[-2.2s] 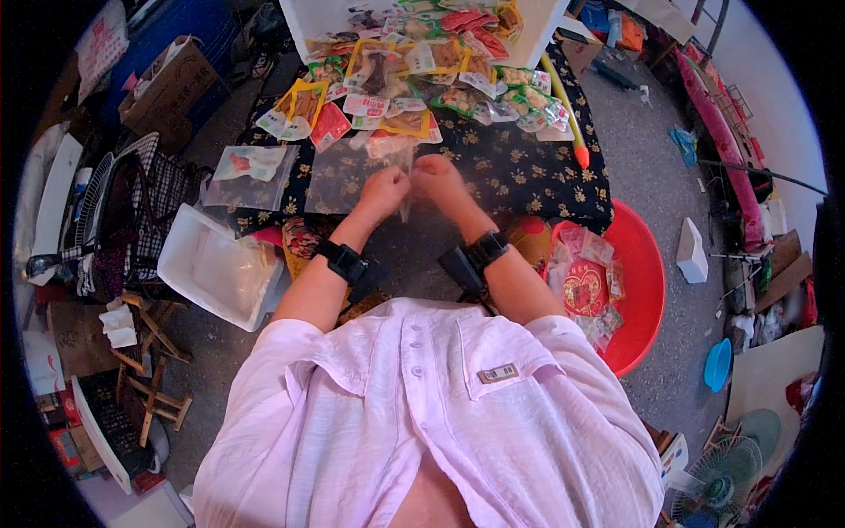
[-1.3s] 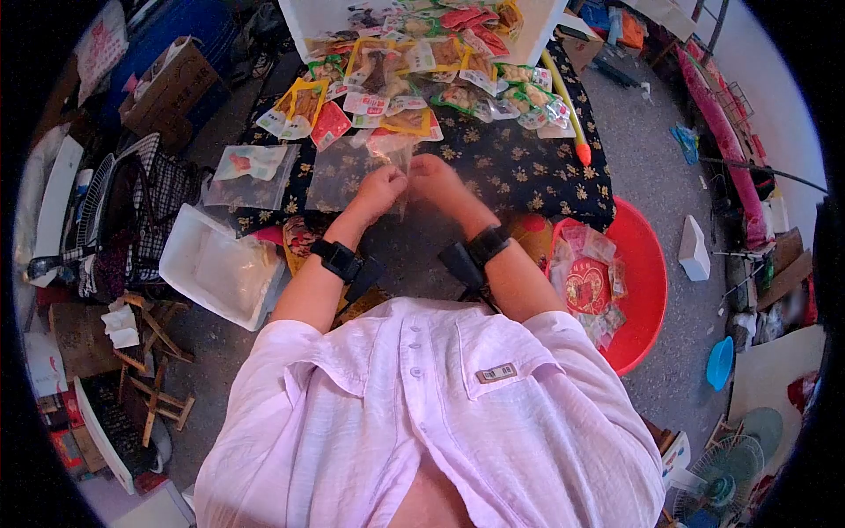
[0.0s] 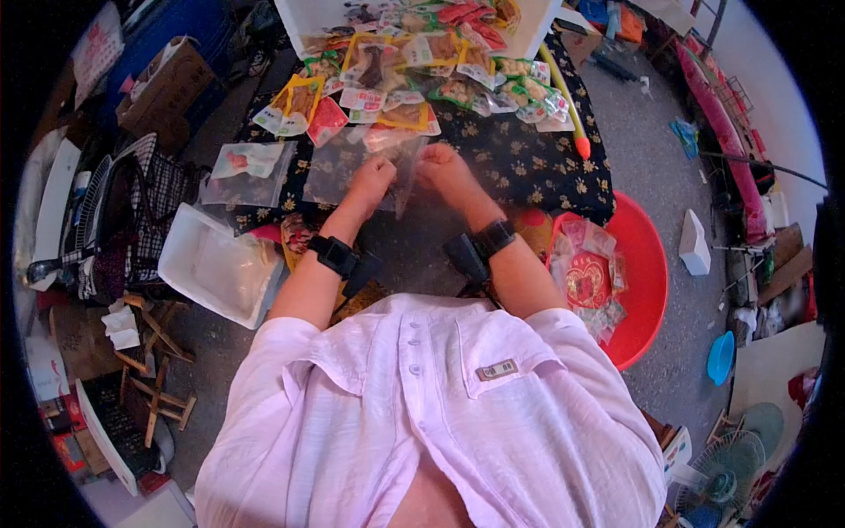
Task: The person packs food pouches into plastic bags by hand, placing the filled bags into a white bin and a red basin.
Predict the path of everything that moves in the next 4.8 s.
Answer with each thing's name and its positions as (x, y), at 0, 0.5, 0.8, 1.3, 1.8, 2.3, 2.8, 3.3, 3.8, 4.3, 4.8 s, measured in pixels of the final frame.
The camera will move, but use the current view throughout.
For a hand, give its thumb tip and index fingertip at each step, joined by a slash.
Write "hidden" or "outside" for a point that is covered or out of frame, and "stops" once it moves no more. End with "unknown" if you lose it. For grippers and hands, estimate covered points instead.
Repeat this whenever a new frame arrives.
clear plastic bag: (357, 168) (355, 167) (354, 167) (355, 166) (357, 167) (355, 169) (343, 160) (337, 163) (336, 164) (344, 165) (347, 167)
yellow-edged food pouch: (399, 115) (399, 115) (399, 115) (399, 115) (399, 115) (399, 115) (399, 115) (381, 118) (432, 106) (438, 144) (444, 155)
left hand: (394, 170)/(394, 176) (402, 173)/(398, 176) (399, 173)/(396, 175) (404, 178)/(400, 177) (397, 173)/(396, 178) (387, 165)/(389, 169) (379, 177)/(374, 168) (375, 176)/(369, 169) (380, 176)/(374, 171) (398, 175)/(391, 167) (397, 174)/(393, 163)
right hand: (418, 165)/(415, 161) (408, 168)/(406, 164) (408, 169)/(405, 165) (413, 167)/(412, 166) (411, 168)/(407, 161) (414, 166)/(413, 160) (397, 166)/(398, 169) (388, 124)/(391, 113) (434, 107)/(439, 103) (448, 149)/(443, 145) (462, 147)/(460, 140)

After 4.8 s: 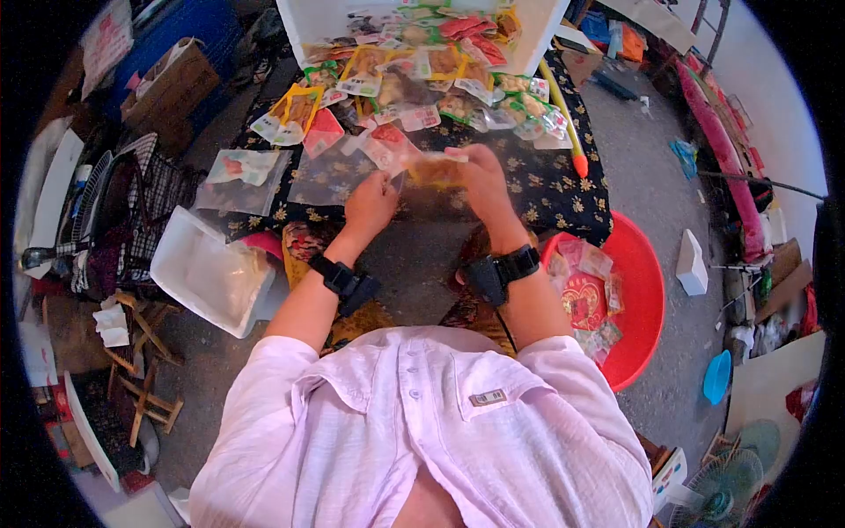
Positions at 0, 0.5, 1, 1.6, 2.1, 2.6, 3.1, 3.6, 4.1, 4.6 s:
clear plastic bag: (339, 178) (352, 161) (352, 164) (348, 170) (329, 186) (338, 173) (325, 182) (331, 187) (349, 172) (352, 176)
yellow-edged food pouch: (437, 169) (443, 184) (452, 187) (436, 203) (412, 195) (410, 201) (406, 200) (412, 210) (415, 193) (399, 199)
left hand: (390, 187)/(386, 176) (406, 198)/(423, 174) (406, 196)/(409, 160) (401, 190)/(398, 182) (387, 195)/(386, 190) (382, 190)/(380, 187) (378, 203)/(376, 200) (381, 199)/(377, 195) (387, 197)/(385, 191) (389, 206)/(386, 204)
right hand: (455, 161)/(454, 154) (456, 175)/(454, 164) (462, 202)/(474, 179) (458, 207)/(448, 180) (433, 183)/(425, 172) (427, 185)/(422, 176) (427, 184)/(422, 173) (431, 209)/(420, 196) (434, 200)/(423, 180) (415, 203)/(405, 188)

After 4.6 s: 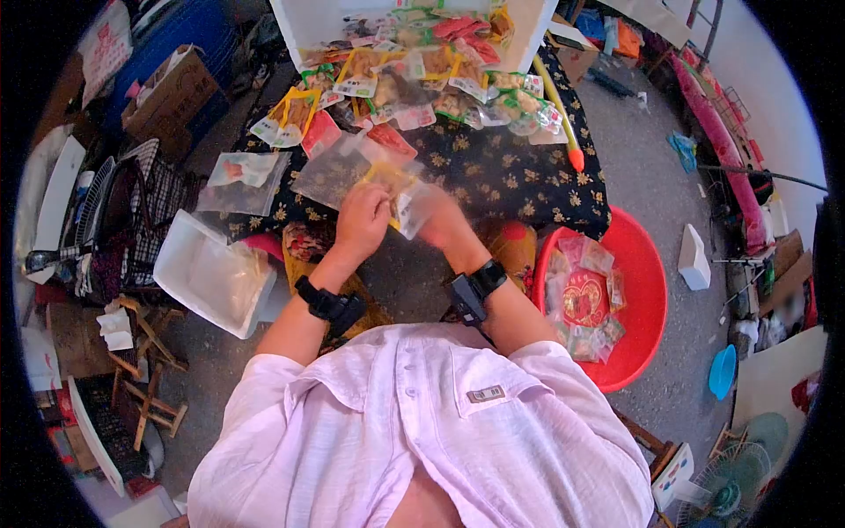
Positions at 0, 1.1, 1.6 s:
yellow-edged food pouch: (395, 195) (372, 166) (372, 163)
left hand: (385, 203)/(382, 201) (395, 198)/(395, 192) (400, 196)/(397, 190)
right hand: (412, 200)/(402, 185) (408, 175)/(406, 174) (456, 103)/(468, 91)

